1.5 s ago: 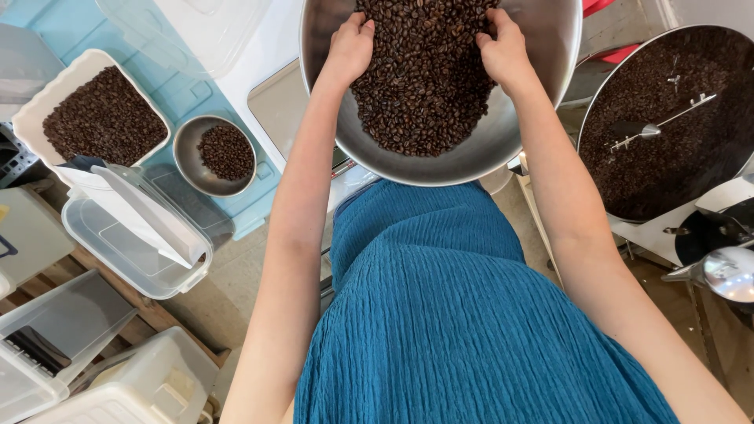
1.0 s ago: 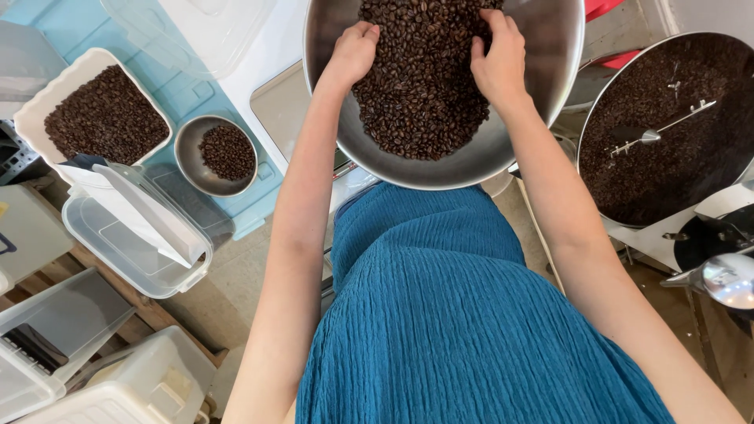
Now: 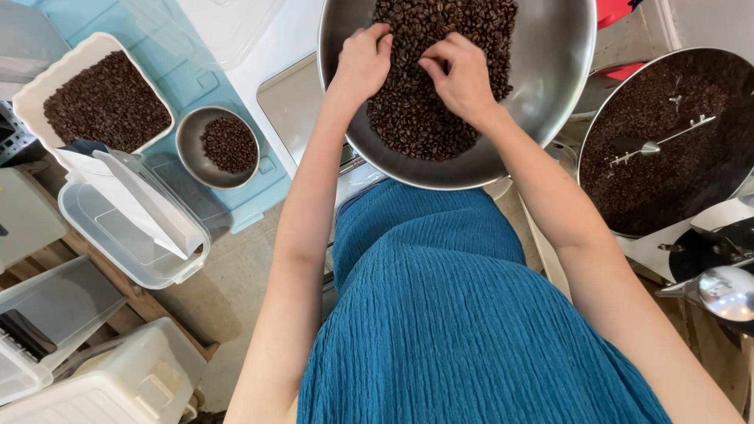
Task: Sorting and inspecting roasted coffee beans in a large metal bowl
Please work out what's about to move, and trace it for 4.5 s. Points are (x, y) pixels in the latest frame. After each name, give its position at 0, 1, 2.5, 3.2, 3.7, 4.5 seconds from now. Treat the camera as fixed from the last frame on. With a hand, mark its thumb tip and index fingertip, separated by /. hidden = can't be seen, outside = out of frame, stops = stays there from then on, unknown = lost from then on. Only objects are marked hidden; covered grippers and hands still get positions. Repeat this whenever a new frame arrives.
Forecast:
left hand: (387, 34)/(390, 26) (368, 49)/(383, 30) (375, 48)/(379, 23) (385, 61)/(403, 42) (388, 41)/(409, 52) (364, 27)/(387, 34)
right hand: (420, 60)/(423, 59) (419, 90)/(407, 84) (448, 95)/(436, 89) (425, 84)/(424, 82) (432, 80)/(429, 82) (445, 28)/(444, 10)

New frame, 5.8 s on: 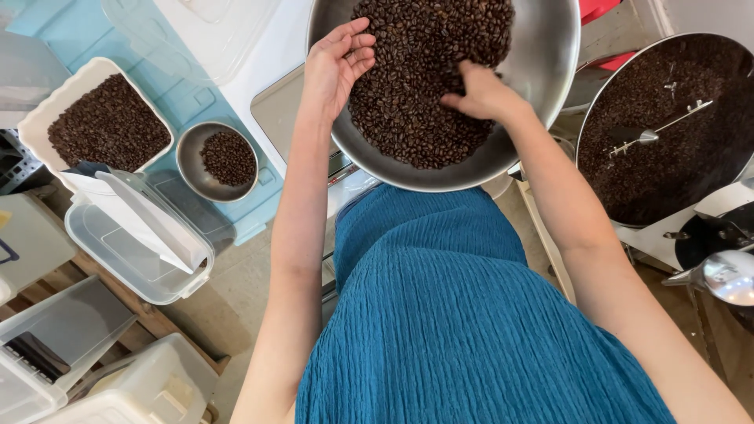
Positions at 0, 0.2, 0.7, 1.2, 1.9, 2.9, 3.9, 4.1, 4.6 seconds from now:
left hand: (349, 38)/(366, 21) (347, 32)/(363, 16) (346, 25)/(361, 21) (346, 24)/(360, 19) (344, 24)/(356, 19) (343, 18)/(358, 14) (351, 19)/(382, 25) (353, 25)/(378, 24) (349, 23)/(374, 21)
right hand: (444, 101)/(459, 73) (426, 120)/(421, 89) (447, 71)/(444, 61) (507, 42)/(501, 37) (501, 16)/(493, 11) (430, 58)/(430, 43) (382, 48)/(381, 44) (393, 42)/(382, 26) (424, 86)/(412, 86)

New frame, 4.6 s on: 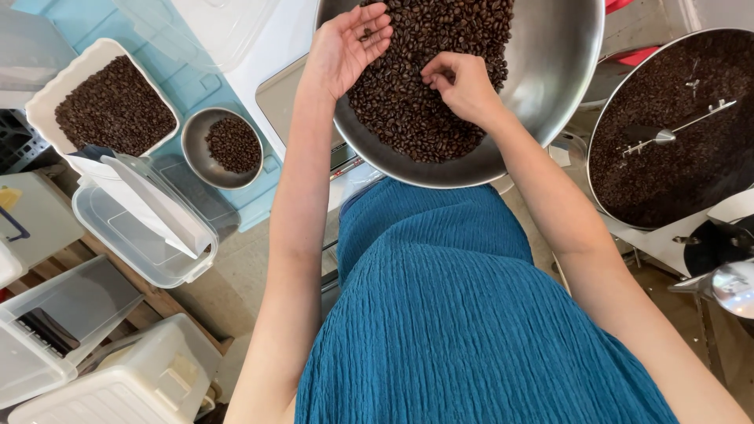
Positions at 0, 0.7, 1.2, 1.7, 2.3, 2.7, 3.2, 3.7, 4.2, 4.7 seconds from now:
pile of roasted coffee beans: (429, 75) (429, 75) (429, 75) (429, 75) (429, 75) (429, 75) (436, 57) (437, 63) (434, 64) (433, 68)
small handful of coffee beans: (364, 34) (364, 34) (372, 43) (376, 48) (372, 40) (386, 70) (372, 42) (371, 41) (359, 32) (360, 31)
left hand: (359, 10)/(385, 8) (360, 9)/(385, 7) (371, 15)/(400, 21) (372, 20)/(403, 27) (368, 13)/(397, 14) (396, 38)/(417, 61) (373, 19)/(388, 28) (368, 15)/(383, 21) (352, 4)/(367, 8) (355, 4)/(369, 9)
right hand: (434, 78)/(422, 78) (416, 89)/(410, 86) (422, 63)/(421, 66) (423, 48)/(411, 40) (401, 126)/(397, 116) (401, 85)/(397, 77) (392, 159)/(379, 138) (418, 33)/outside (419, 77)/(432, 43) (473, 33)/(484, 25)

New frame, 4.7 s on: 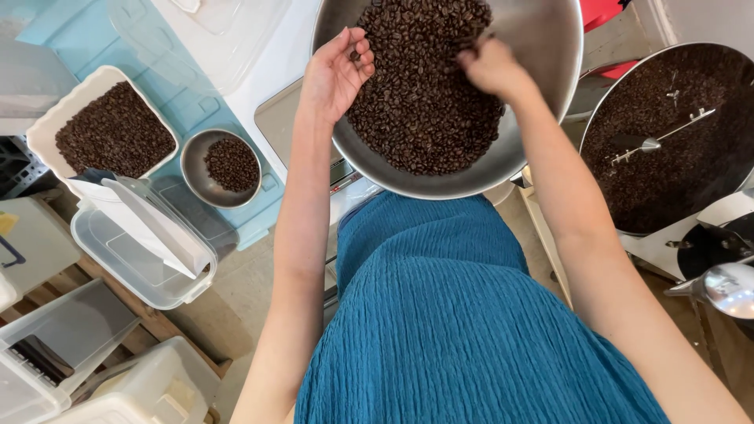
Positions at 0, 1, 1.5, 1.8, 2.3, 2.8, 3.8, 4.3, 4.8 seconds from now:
small handful of coffee beans: (355, 55) (351, 50) (351, 50) (350, 49) (351, 49) (351, 48) (352, 51) (371, 53) (361, 59)
left hand: (349, 30)/(362, 34) (344, 25)/(357, 27) (344, 25)/(358, 28) (344, 24)/(358, 28) (345, 23)/(359, 26) (345, 23)/(359, 26) (346, 25)/(359, 27) (364, 27)/(388, 23) (351, 41)/(367, 34)
right hand: (461, 53)/(471, 46) (436, 77)/(429, 75) (419, 88)/(417, 88) (431, 70)/(426, 67) (416, 66)/(415, 57) (411, 65)/(411, 56) (408, 60)/(410, 59) (380, 45)/(380, 36) (402, 114)/(397, 103)

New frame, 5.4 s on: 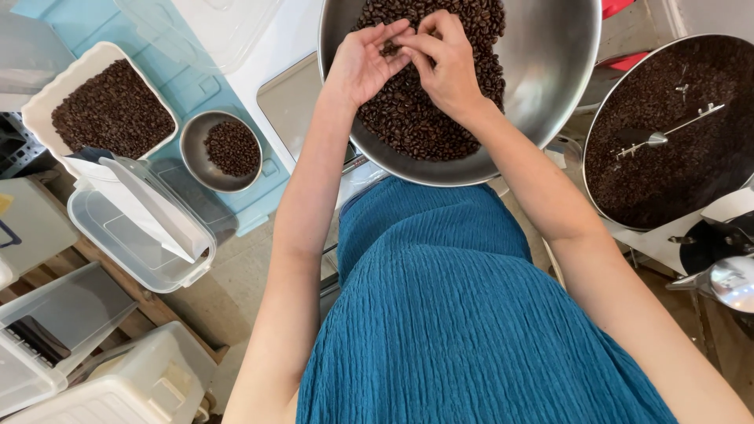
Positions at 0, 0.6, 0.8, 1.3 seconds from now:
small handful of coffee beans: (388, 48) (364, 34) stops
left hand: (383, 27)/(407, 23) (357, 16)/(374, 9) stops
right hand: (403, 46)/(399, 41) (433, 90)/(419, 92) (419, 124)/(414, 112) (407, 113)/(406, 110)

